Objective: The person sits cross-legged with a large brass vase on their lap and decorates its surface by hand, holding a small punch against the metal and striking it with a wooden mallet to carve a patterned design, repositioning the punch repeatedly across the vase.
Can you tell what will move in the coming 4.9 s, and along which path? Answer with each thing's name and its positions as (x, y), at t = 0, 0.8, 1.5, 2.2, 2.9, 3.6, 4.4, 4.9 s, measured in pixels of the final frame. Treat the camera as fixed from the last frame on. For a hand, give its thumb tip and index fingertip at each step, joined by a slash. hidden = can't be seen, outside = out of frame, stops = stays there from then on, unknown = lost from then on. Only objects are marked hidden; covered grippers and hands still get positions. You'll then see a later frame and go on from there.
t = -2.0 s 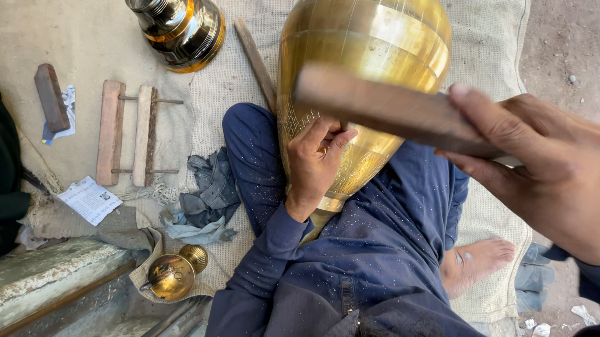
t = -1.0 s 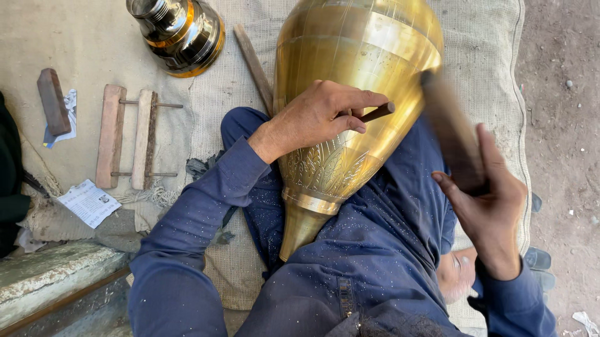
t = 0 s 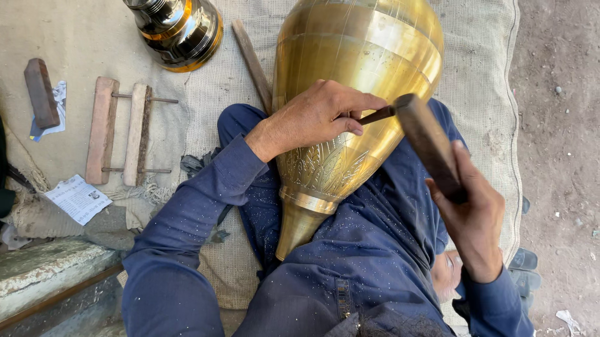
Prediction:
dark wooden mallet stick: (432, 148) (467, 143) (426, 152) (442, 150) (469, 151) (442, 154) (480, 136) (453, 126)
small metal punch: (375, 116) (368, 119) (363, 124) (358, 125) (352, 126) (348, 130) (369, 98) (372, 100)
left hand: (365, 132)/(388, 105) (360, 133)/(382, 106) (354, 138)/(374, 112) (351, 139)/(371, 111) (346, 144)/(365, 115) (343, 145)/(361, 116) (362, 117)/(383, 82) (364, 121)/(384, 85)
right hand: (430, 184)/(463, 148) (428, 186)/(474, 144) (425, 190)/(467, 147) (423, 196)/(467, 149) (421, 192)/(466, 145) (422, 195)/(460, 145) (432, 174)/(479, 130) (435, 175)/(471, 129)

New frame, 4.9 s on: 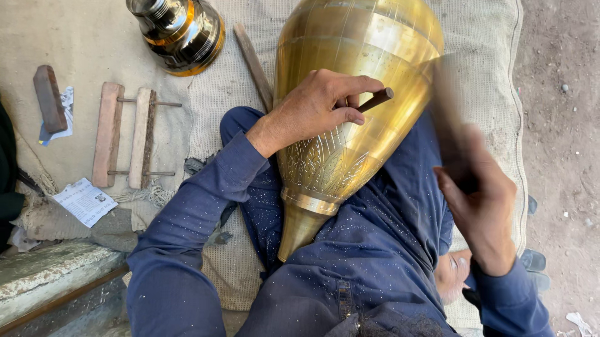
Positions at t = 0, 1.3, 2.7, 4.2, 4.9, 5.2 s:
dark wooden mallet stick: (456, 126) (436, 135) (463, 132) (450, 137) (434, 143) (422, 144)
small metal punch: (373, 101) (368, 105) (362, 112) (354, 117) (351, 120) (349, 121)
left hand: (365, 122)/(385, 86) (359, 125)/(378, 91) (353, 129)/(373, 99) (348, 135)/(365, 105) (344, 138)/(360, 109) (344, 139)/(358, 108)
right hand: (438, 175)/(474, 129) (437, 179)/(466, 132) (439, 184)/(471, 136) (429, 184)/(457, 137) (435, 186)/(472, 138) (433, 181)/(462, 134)

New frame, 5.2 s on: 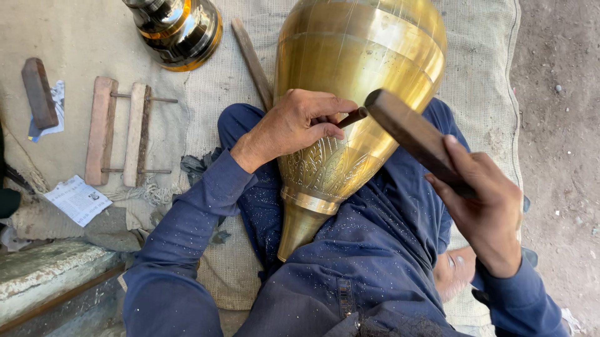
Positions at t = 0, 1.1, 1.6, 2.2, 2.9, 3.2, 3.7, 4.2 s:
dark wooden mallet stick: (422, 143) (429, 153) (477, 134) (456, 134) (471, 139) (451, 141) (436, 147) (463, 142)
small metal punch: (350, 119) (365, 114) (374, 118) (374, 119) (371, 122) (369, 124) stops
left hand: (344, 137)/(359, 107) (362, 132)/(374, 101) (366, 135)/(387, 103) (366, 135)/(388, 103) (361, 139)/(382, 107) (359, 141)/(380, 110) (358, 142)/(377, 112) (358, 146)/(378, 115)
right hand: (432, 180)/(463, 133) (411, 188)/(450, 145) (441, 174)/(476, 147) (437, 179)/(475, 134) (434, 178)/(466, 137) (435, 182)/(469, 137) (435, 179)/(476, 135) (434, 183)/(466, 139)

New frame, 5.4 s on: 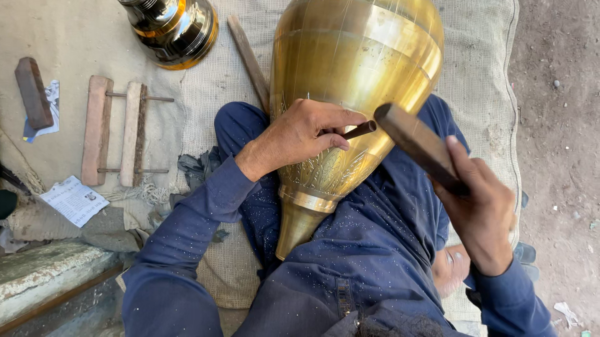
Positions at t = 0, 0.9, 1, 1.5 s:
dark wooden mallet stick: (424, 150) (425, 152) (480, 147) (433, 156)
small metal punch: (358, 131) (351, 135) (349, 134) (347, 138)
left hand: (349, 148)/(370, 119) (344, 151)/(360, 121) (342, 151)/(359, 123) (339, 151)/(356, 125)
right hand: (430, 181)/(459, 137) (429, 185)/(458, 145) (427, 183)/(456, 148) (427, 187)/(449, 148)

